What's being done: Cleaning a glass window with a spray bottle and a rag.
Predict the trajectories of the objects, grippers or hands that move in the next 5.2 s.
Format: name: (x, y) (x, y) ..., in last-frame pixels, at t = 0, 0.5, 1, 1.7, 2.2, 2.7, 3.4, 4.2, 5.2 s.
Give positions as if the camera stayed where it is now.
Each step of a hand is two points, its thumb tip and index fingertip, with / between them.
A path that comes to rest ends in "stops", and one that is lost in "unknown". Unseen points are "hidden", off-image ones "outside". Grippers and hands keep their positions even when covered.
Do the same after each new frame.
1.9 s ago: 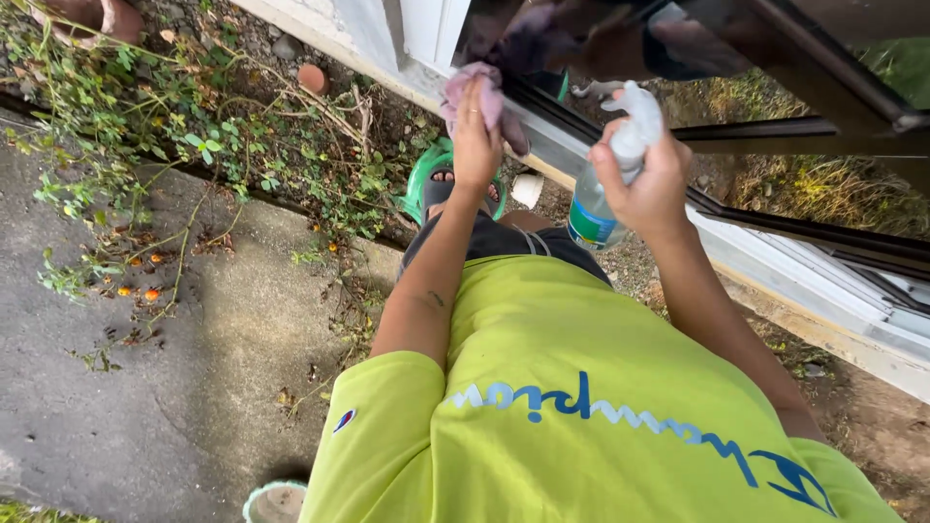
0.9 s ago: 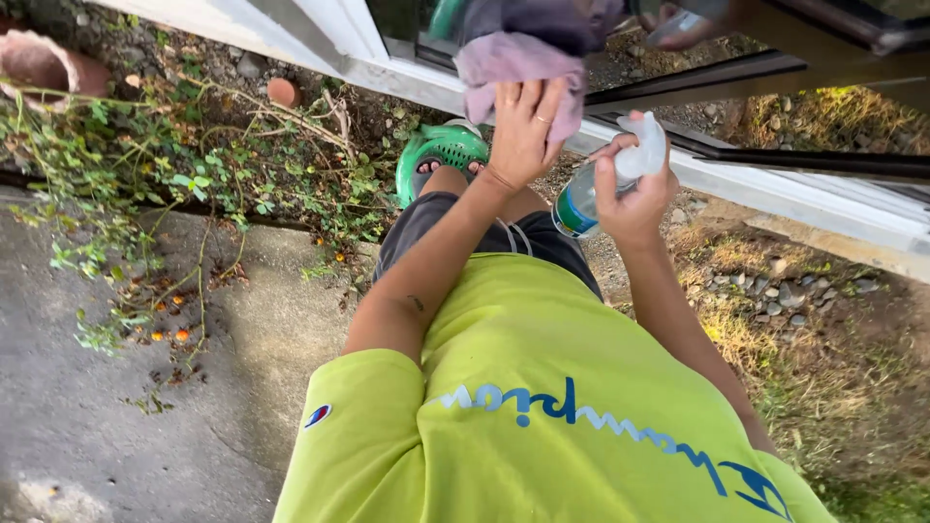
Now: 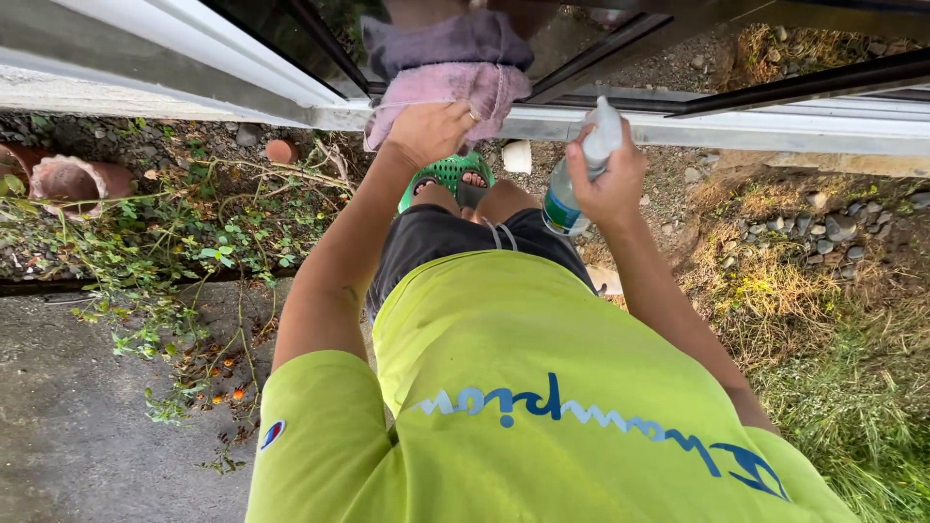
pink cleaning rag: (450, 93) (517, 91) (577, 68) (565, 63) (556, 68) (404, 44) (377, 78) (338, 122) (451, 111)
clear spray bottle with green label: (581, 171) (585, 182) (594, 178) (598, 173) (590, 175) (560, 169) (436, 188) (416, 181) (461, 154)
left hand: (463, 134)/(469, 120) (531, 115)/(547, 109) (568, 106)/(576, 83) (567, 109)/(579, 97) (560, 102)/(589, 87) (478, 53)/(422, 23) (438, 69)/(379, 53) (362, 89)/(338, 95) (392, 94)/(409, 86)
right hand: (572, 143)/(597, 109) (588, 152)/(620, 113) (598, 149)/(637, 110) (599, 146)/(635, 105) (597, 154)/(634, 109) (557, 156)/(601, 91) (424, 172)/(436, 105) (406, 164)/(417, 104) (455, 137)/(476, 73)

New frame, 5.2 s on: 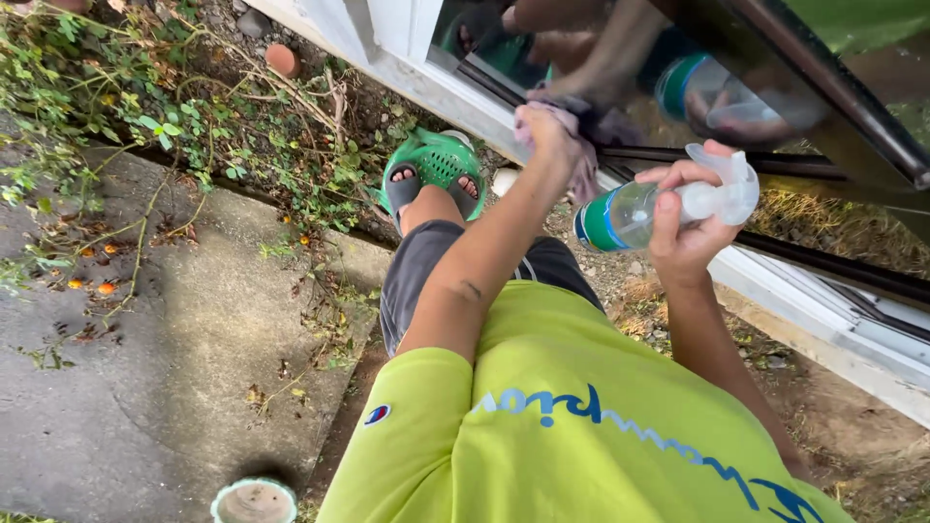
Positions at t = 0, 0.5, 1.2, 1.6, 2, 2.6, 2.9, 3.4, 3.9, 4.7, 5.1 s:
pink cleaning rag: (559, 139) (472, 90) (501, 77) (568, 113) (591, 125) (556, 112) (610, 111) (591, 113) (636, 119) (819, 140) (854, 95)
clear spray bottle with green label: (648, 208) (650, 201) (688, 216) (709, 231) (716, 235) (732, 247) (736, 238) (729, 242) (749, 242) (761, 239) (792, 251)
left hand: (514, 95)/(538, 98) (462, 56)/(486, 40) (510, 52)/(528, 43) (561, 91)/(575, 89) (584, 98)/(601, 98) (551, 136)/(575, 135) (580, 132)/(610, 131) (576, 138)/(610, 137) (619, 145)/(629, 142) (773, 146)/(833, 142) (812, 148)/(875, 116)
right hand: (658, 194)/(703, 154) (658, 189)/(704, 150) (708, 204)/(762, 177) (731, 222)/(784, 202) (738, 226)/(783, 211) (759, 239)/(784, 233) (762, 231)/(791, 224) (760, 237)/(778, 226) (779, 236)/(806, 225) (796, 236)/(842, 227) (830, 258)/(868, 242)

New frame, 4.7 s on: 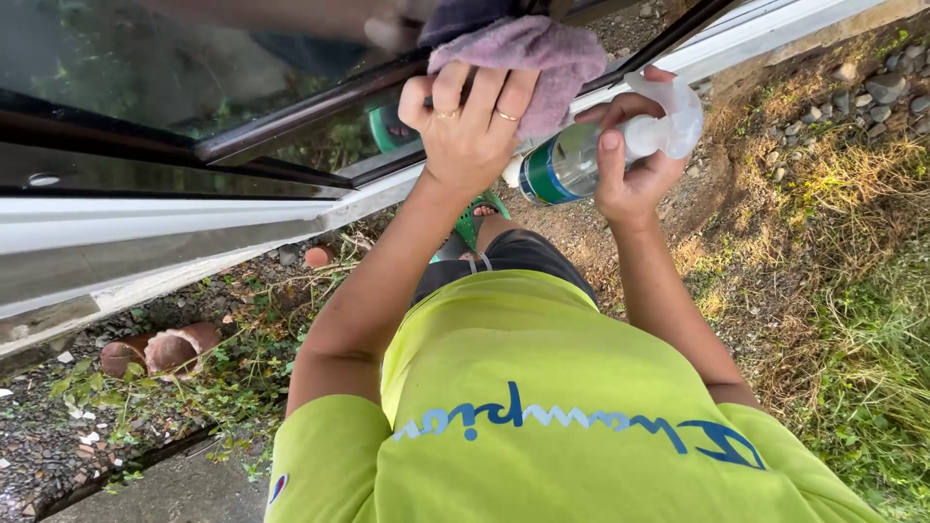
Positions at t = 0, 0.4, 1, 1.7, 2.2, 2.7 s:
pink cleaning rag: (530, 61) (502, 21) outside outside outside (595, 22)
clear spray bottle with green label: (590, 155) (609, 151) (786, 57) (817, 66) (844, 77) (861, 141)
left hand: (515, 93)/(532, 60) (539, 66)/(523, 24) outside outside unknown
right hand: (606, 132)/(655, 73) (631, 135)/(677, 71) outside outside outside outside

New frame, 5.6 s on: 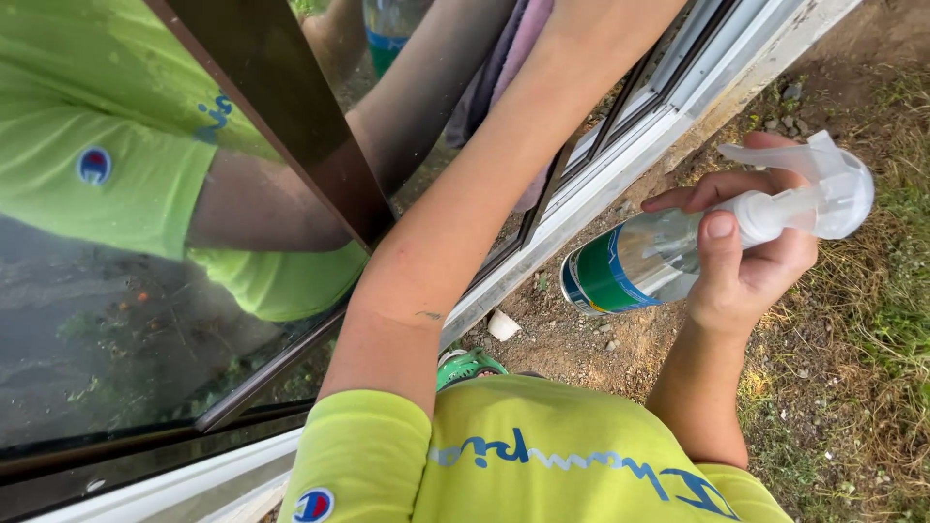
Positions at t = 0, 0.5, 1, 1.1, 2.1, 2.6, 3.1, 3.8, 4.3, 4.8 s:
pink cleaning rag: (523, 51) (519, 126) (516, 187) (515, 202) (536, 238) (548, 223) (555, 253) (553, 220) (550, 260) (521, 236)
clear spray bottle with green label: (683, 244) (702, 240) (619, 277) (602, 289) (591, 364) (600, 360) (631, 362) (636, 346) (618, 327) (548, 272)
right hand: (722, 214)/(748, 150) (758, 206)/(799, 146) (628, 253)/(665, 211) (592, 259)/(622, 218) (582, 342)/(612, 314) (594, 338)/(620, 309) (631, 339)/(650, 318) (638, 320)/(658, 295) (614, 302)/(635, 269) (536, 267)/(557, 218)

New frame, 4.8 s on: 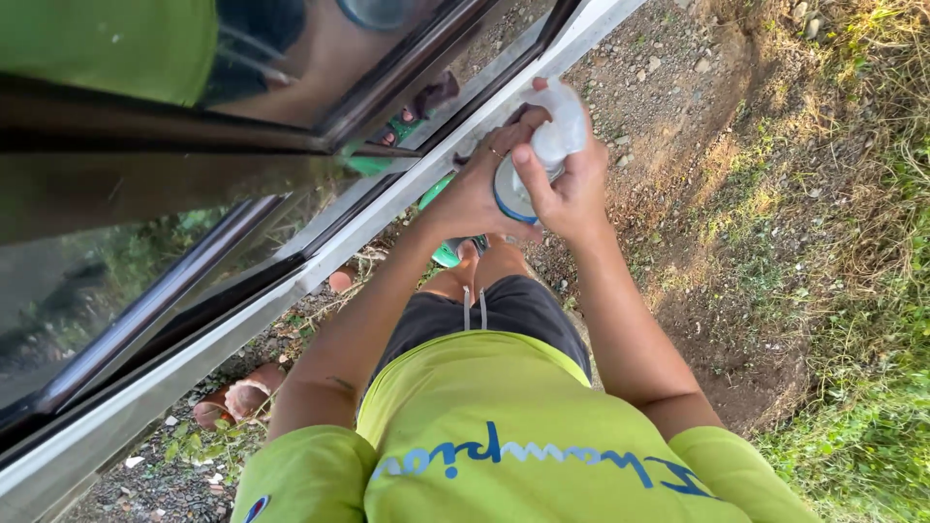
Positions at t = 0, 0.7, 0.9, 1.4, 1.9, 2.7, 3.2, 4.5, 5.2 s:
pink cleaning rag: (511, 119) (511, 81) (579, 69) (601, 12) (599, 10) outside outside (476, 100) (436, 130)
clear spray bottle with green label: (535, 157) (483, 151) (470, 154) (473, 150) (498, 155) (489, 155) (487, 166) (432, 202) (427, 222)
left hand: (534, 239)/(531, 119) (505, 202)/(466, 109) (488, 198)/(459, 114) (489, 191)/(459, 114) (521, 188)/(494, 122) (516, 190)/(492, 124) (514, 202)/(495, 137) (471, 216)/(431, 172) (466, 214)/(428, 168)
right hand: (513, 146)/(542, 88) (527, 117)/(514, 106) (588, 76)/(572, 62) (561, 12)/(564, 9) (611, 2)/outside outside outside (418, 154)/(461, 89) (450, 108)/(446, 93)

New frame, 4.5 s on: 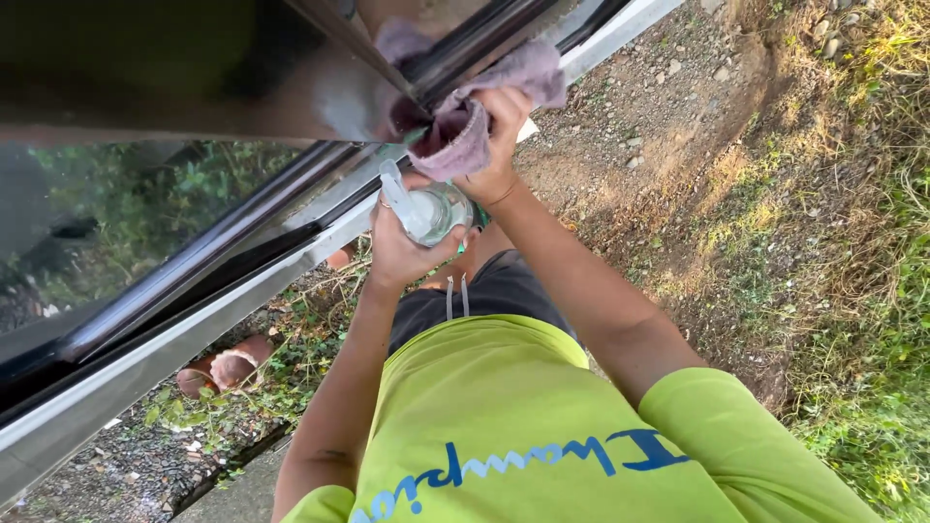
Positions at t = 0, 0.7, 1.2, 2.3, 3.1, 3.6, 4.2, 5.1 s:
pink cleaning rag: (480, 113) (437, 140) (468, 67) (499, 85) (500, 122) (539, 110) (510, 118) (489, 137)
clear spray bottle with green label: (426, 211) (419, 229) (414, 210) (422, 200) (430, 206) (434, 205) (437, 207) (418, 202)
left hand: (464, 228)/(427, 180) (458, 225)/(424, 176) (453, 221)/(418, 178) (456, 217)/(424, 172) (462, 221)/(438, 182) (462, 219)/(443, 180) (465, 220)/(445, 183) (450, 213)/(422, 179)
right hand: (416, 161)/(465, 101) (453, 119)/(450, 104) (428, 114)/(472, 59) (479, 82)/(475, 93) (525, 98)/(520, 93) (516, 121)/(515, 125) (480, 134)/(477, 138) (504, 115)/(491, 121)

